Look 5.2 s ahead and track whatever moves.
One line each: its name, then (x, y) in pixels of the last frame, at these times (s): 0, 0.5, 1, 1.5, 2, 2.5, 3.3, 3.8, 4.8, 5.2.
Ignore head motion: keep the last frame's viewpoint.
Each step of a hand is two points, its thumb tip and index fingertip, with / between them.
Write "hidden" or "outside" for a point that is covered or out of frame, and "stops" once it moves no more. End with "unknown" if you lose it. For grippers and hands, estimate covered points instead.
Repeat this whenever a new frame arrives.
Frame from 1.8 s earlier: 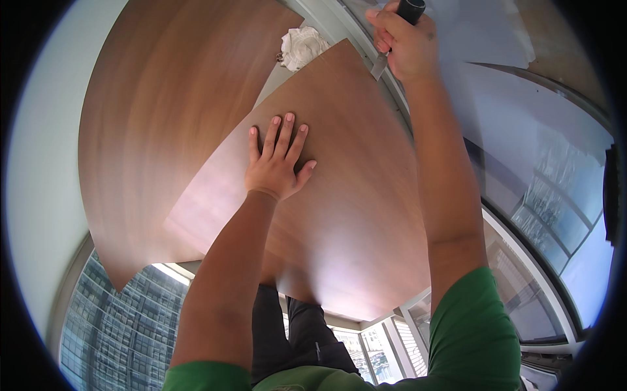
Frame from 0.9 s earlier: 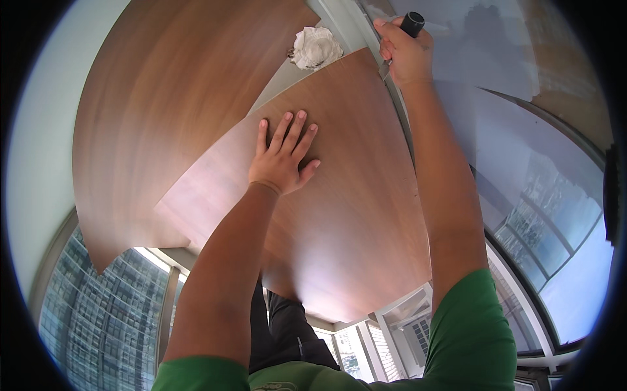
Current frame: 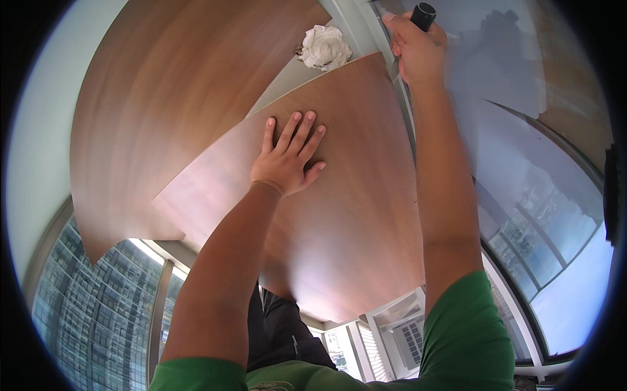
metal file with black handle: (407, 45) (398, 39) (406, 41) (389, 31) (392, 33) (424, 41) (356, 329) (318, 355) (301, 344) (323, 357)
right hand: (381, 17)/(397, 29) (377, 10)/(394, 23) (384, 4)/(393, 16) (370, 6)/(385, 17) outside/(386, 12) (490, 43)/(457, 33) (341, 337)/(349, 330) (311, 351)/(314, 351) (297, 345)/(297, 342) (340, 372)/(329, 360)

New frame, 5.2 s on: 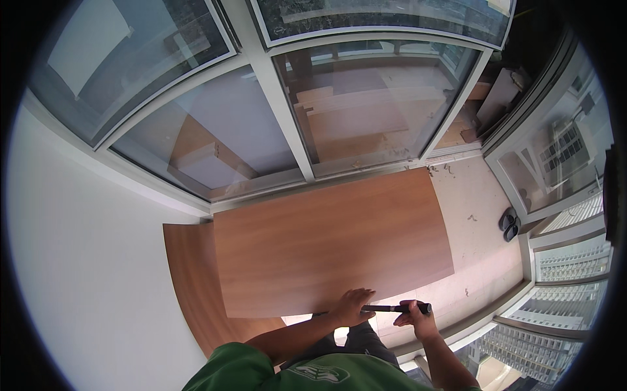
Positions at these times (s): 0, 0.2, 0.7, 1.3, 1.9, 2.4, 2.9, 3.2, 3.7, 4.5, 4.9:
metal file with black handle: (384, 309) (366, 297) (311, 296) (259, 350) (282, 329) (283, 331) (283, 332) (284, 332) (289, 343) (315, 380) (318, 381)
left hand: (372, 312)/(372, 291) (357, 311)/(355, 292) (319, 310)/(316, 308) (278, 361)/(278, 364) (299, 337)/(300, 340) (299, 324)/(298, 328) (294, 330)/(293, 333) (291, 336)/(290, 339) (304, 352)/(303, 354) (329, 379)/(331, 382) (335, 377)/(336, 381)
right hand: (413, 300)/(401, 305) (409, 282)/(392, 291) (360, 274)/(357, 282) (377, 287)/(384, 286) (385, 304)/(391, 306) (398, 313)/(403, 317) (395, 310)/(400, 314) (396, 308)/(400, 311) (395, 307)/(399, 309) (405, 330)/(399, 318) (401, 335)/(393, 325)

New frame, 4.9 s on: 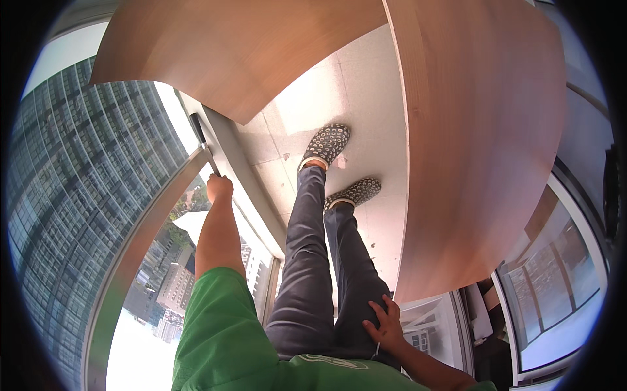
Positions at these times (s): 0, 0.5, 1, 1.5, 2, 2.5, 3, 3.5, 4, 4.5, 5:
metal file with black handle: (209, 155) (216, 153) (257, 180) (257, 180) (257, 180) (257, 180) (257, 180) (213, 147) (258, 153) (403, 276) (450, 271)
wide wood-grain laminate panel: (485, 147) (485, 147) (491, 170) (470, 202) (466, 215) (450, 177) (451, 217) stops
left hand: (225, 176)/(218, 177) (237, 171)/(230, 174) (372, 52)/(367, 65) (392, 33)/(371, 33) (389, 10)/(372, 9) (395, 25)/(375, 29) (187, 128)/(180, 124) (210, 132)/(202, 136) (258, 160)/(255, 149) (446, 299)/(469, 276) outside
right hand: (365, 324)/(373, 304) (367, 319)/(376, 299) (403, 280)/(383, 277) (426, 298)/(415, 296) (425, 291)/(416, 287) (417, 289)/(413, 287) (371, 302)/(373, 293) (374, 303)/(384, 288) (367, 289)/(374, 272) (392, 308)/(394, 297) (402, 323)/(405, 314)

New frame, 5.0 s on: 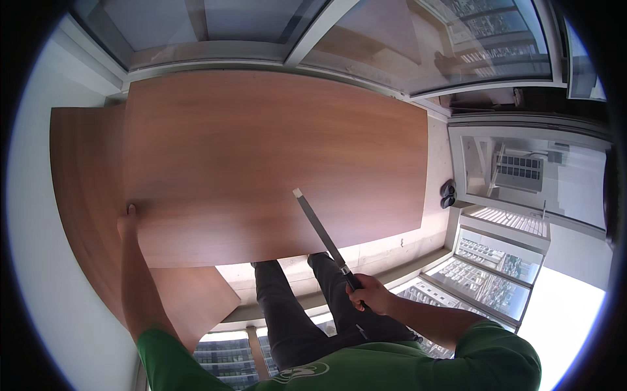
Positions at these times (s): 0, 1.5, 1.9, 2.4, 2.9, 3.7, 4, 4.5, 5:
metal file with black handle: (331, 248) (436, 206) (444, 202) (442, 191) (438, 191) (429, 196) (440, 189) (443, 197) (441, 195)
left hand: (138, 205)/(131, 209) (385, 134)/(378, 112) stops
right hand: (354, 298)/(352, 291) (412, 226)/(409, 225) (426, 222)/(422, 227) (430, 206)/(428, 215) (427, 207)/(429, 214) (418, 204)/(417, 209) (433, 204)/(430, 211) (433, 205)/(430, 215) (434, 209)/(432, 219)

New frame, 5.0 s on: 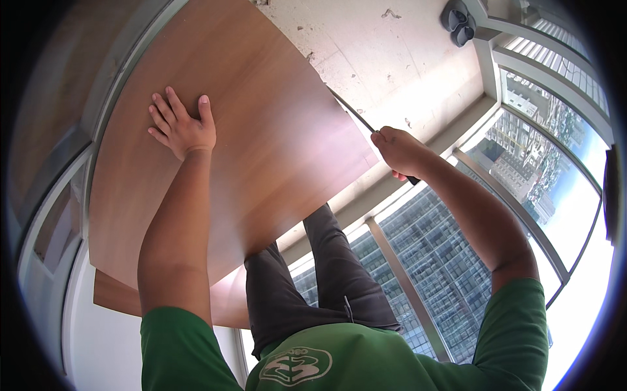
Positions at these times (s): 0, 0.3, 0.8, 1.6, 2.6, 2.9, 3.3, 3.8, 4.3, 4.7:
metal file with black handle: (364, 123) (382, 150) (376, 143) (388, 172) (377, 158) (380, 155) (372, 136) (388, 158) (387, 162) (392, 179)
right hand: (377, 136)/(383, 152) (385, 161)/(396, 176) (375, 146)/(379, 158) (395, 186)/(401, 198) (385, 170)/(391, 185) (386, 164)/(392, 179) (378, 146)/(385, 160) (383, 159)/(390, 170) (393, 173)/(398, 186) (394, 188)/(401, 197)

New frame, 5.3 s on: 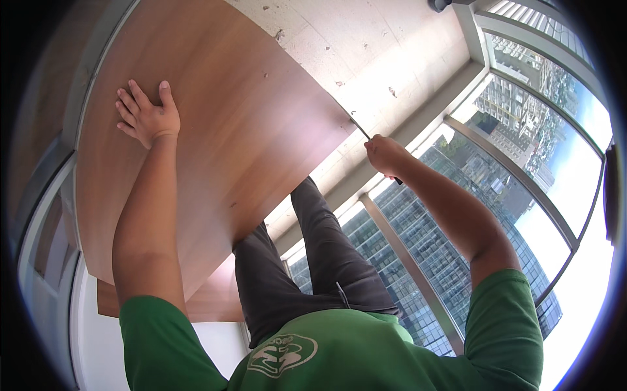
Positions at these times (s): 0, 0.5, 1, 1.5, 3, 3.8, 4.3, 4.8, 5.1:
metal file with black handle: (367, 138) (363, 134) (364, 138) (361, 121) (356, 102) (357, 113) (362, 114) (360, 96) (332, 64)
right hand: (367, 147)/(374, 156) (360, 143)/(371, 152) (370, 153)/(379, 165) (363, 144)/(368, 149) (342, 129)/(341, 127) (340, 132)/(342, 125) (342, 126)/(340, 127) (353, 119)/(355, 116) (350, 87)/(336, 76)

